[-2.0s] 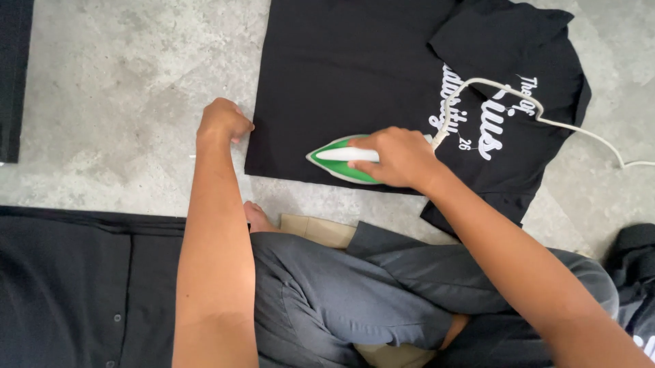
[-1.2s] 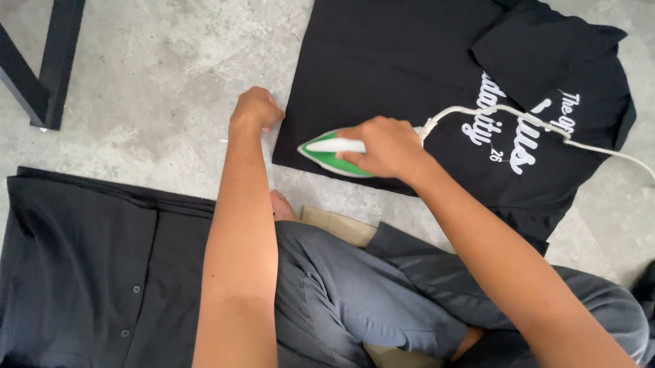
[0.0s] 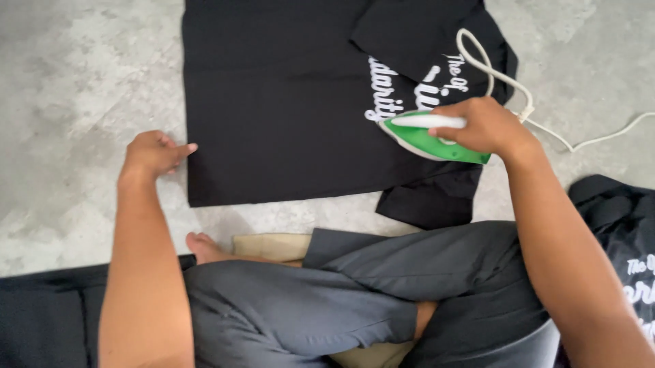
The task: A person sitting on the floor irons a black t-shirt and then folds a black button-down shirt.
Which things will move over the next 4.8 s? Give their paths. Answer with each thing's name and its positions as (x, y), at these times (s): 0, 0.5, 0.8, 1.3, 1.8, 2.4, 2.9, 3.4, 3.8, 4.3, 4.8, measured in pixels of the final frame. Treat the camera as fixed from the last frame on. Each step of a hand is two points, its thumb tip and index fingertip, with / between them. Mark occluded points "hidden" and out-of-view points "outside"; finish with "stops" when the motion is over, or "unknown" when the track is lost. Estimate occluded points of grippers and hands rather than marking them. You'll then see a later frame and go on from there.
green and white iron: (442, 136) (449, 123) (449, 121) (447, 137) (434, 153) (444, 149) (442, 134) (441, 116) (439, 118) (437, 133) (444, 131)
black button-down shirt with white lettering: (343, 92) (322, 93) (319, 94) (338, 104) (338, 104) (338, 104) (338, 104) (338, 104) (340, 100) (341, 96) (344, 110)
left hand: (188, 152)/(174, 156) (175, 159)/(176, 162) (176, 158)/(178, 158) (339, 217)/(332, 177) (359, 225)/(342, 171) (355, 227)/(338, 170) (395, 223)/(402, 195) (419, 220)/(426, 199) (419, 197)/(421, 185) (420, 203)/(427, 206) (409, 222)/(413, 227)
right hand: (438, 134)/(436, 118) (443, 120)/(446, 102) (437, 118)/(442, 108) (431, 138)/(433, 131) (412, 150)/(412, 144) (427, 129)/(430, 124) (426, 111)/(432, 104) (430, 111)/(429, 96) (435, 116)/(433, 95) (427, 133)/(420, 120) (435, 132)/(430, 116)

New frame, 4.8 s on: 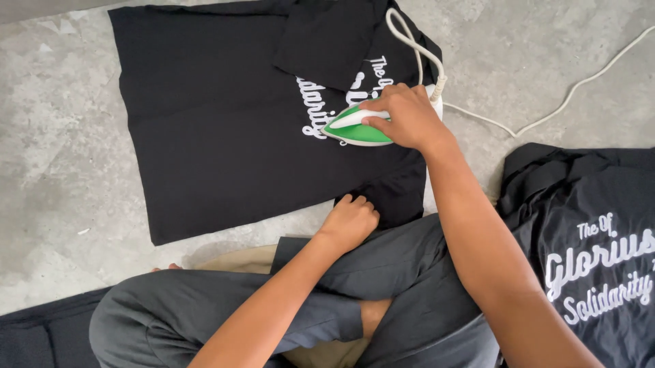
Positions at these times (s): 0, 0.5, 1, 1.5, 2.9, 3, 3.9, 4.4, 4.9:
green and white iron: (377, 122) (368, 113) (387, 118) (411, 110) (386, 108) (376, 108) (341, 109) (378, 119) (390, 109)
left hand: (362, 214)/(366, 219) (367, 207)/(373, 190) (360, 210)/(376, 193) (357, 208)/(377, 192) (375, 205)/(382, 186) (375, 205)/(382, 186) (374, 205)/(382, 187) (363, 215)/(387, 191) (373, 209)/(385, 195)
right hand: (368, 123)/(362, 109) (356, 108)/(354, 97) (381, 111)/(376, 101) (406, 115)/(399, 103) (374, 98)/(375, 86) (363, 98)/(366, 85) (330, 101)/(328, 90) (373, 124)/(367, 111) (385, 100)/(383, 89)

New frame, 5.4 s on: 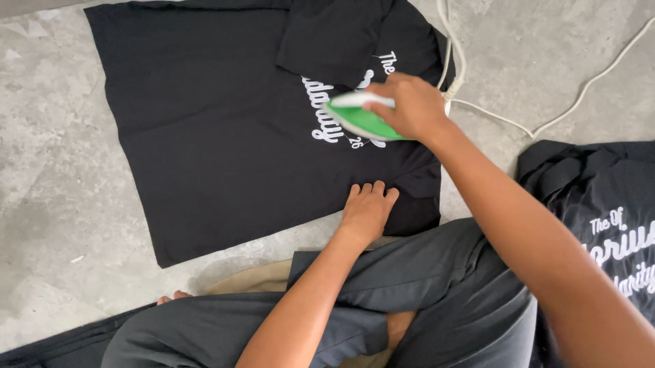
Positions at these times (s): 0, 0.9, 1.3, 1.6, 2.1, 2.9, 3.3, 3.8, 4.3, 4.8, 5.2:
green and white iron: (382, 113) (420, 121) (424, 118) (418, 106) (420, 124) (400, 142) (417, 119) (507, 80) (523, 66) (539, 67) (536, 61)
left hand: (375, 211)/(385, 196) (373, 215)/(388, 196) (378, 209)/(387, 193) (378, 209)/(387, 192) (366, 222)/(388, 192) (374, 222)/(387, 196) (393, 216)/(396, 193) (521, 169)/(511, 133) (505, 147)/(507, 111) (494, 130)/(505, 95) (460, 140)/(454, 132)
right hand: (372, 106)/(371, 91) (426, 136)/(413, 123) (428, 128)/(418, 115) (417, 90)/(419, 81) (413, 135)/(407, 117) (391, 155)/(389, 145) (423, 124)/(426, 109) (570, 71)/(550, 90) (582, 78)/(556, 85) (596, 84)/(571, 86) (621, 92)/(609, 112)

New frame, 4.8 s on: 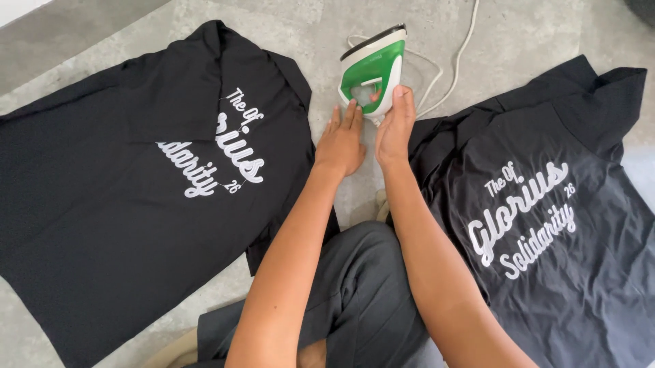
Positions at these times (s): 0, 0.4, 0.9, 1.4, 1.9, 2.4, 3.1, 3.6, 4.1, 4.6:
black button-down shirt with white lettering: (152, 186) (152, 186) (144, 186) (134, 191) (134, 186) (139, 184) (137, 184) (143, 179) (147, 172) (154, 166)
left hand: (357, 145)/(356, 109) (312, 174)/(309, 165) (243, 265)/(232, 255) (172, 230)/(151, 214) (206, 243)/(184, 232) (205, 234)/(200, 232) (212, 278)/(198, 259) (102, 352)/(94, 327) (73, 349)/(69, 343) (98, 347)/(92, 340)
right hand: (402, 84)/(387, 91) (415, 90)/(415, 111) (307, 242)/(328, 218) (247, 152)/(256, 145) (270, 181)/(279, 157) (270, 173)/(261, 168) (275, 212)/(274, 199) (293, 215)/(283, 198) (277, 203)/(271, 194) (277, 200)/(268, 194)

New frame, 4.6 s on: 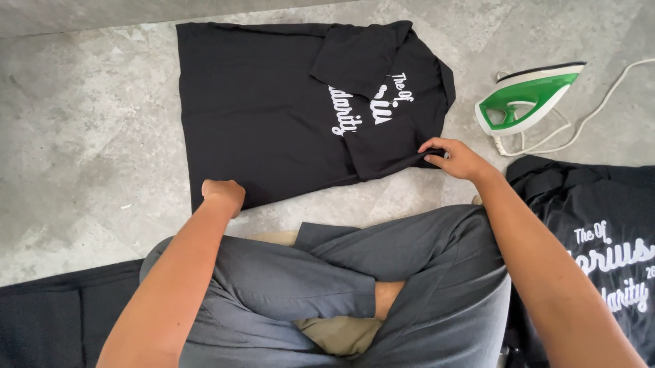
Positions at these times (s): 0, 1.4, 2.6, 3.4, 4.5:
black button-down shirt with white lettering: (312, 112) (313, 128) (318, 121) (317, 159) (311, 119)
left hand: (229, 214)/(225, 208) (209, 160)/(219, 162) (212, 138)/(207, 123) (190, 155)/(205, 138) (200, 154)/(188, 154)
right hand: (427, 158)/(421, 152) (436, 142)/(409, 122) (426, 106)/(430, 109) (441, 124)/(431, 114) (413, 116)/(423, 116)

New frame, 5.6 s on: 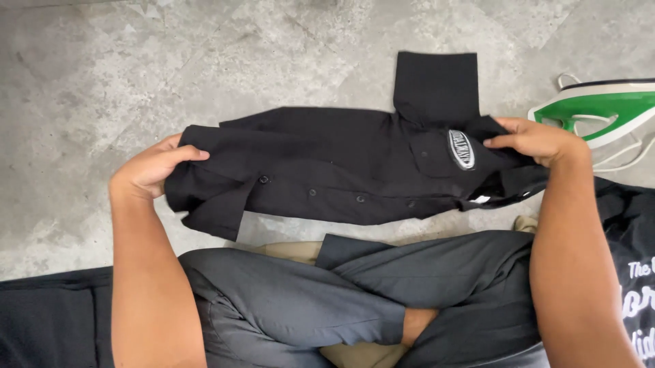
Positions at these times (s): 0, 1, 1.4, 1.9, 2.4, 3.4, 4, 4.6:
black button-down shirt with white lettering: (343, 166) (339, 88) (338, 88) (338, 86) (329, 90) (341, 67) (351, 61) (337, 72)
left hand: (199, 154)/(208, 146) (199, 156)/(179, 139) (214, 142)/(197, 141) (191, 136)/(176, 128) (201, 159)/(177, 167) (205, 144)/(194, 134) (181, 88)/(182, 101) (181, 109)/(178, 105)
right hand: (492, 146)/(475, 132) (493, 98)/(503, 96) (450, 143)/(464, 120) (458, 150)/(469, 124) (462, 120)/(466, 100) (472, 126)/(469, 100) (501, 66)/(487, 62) (467, 105)/(463, 97)

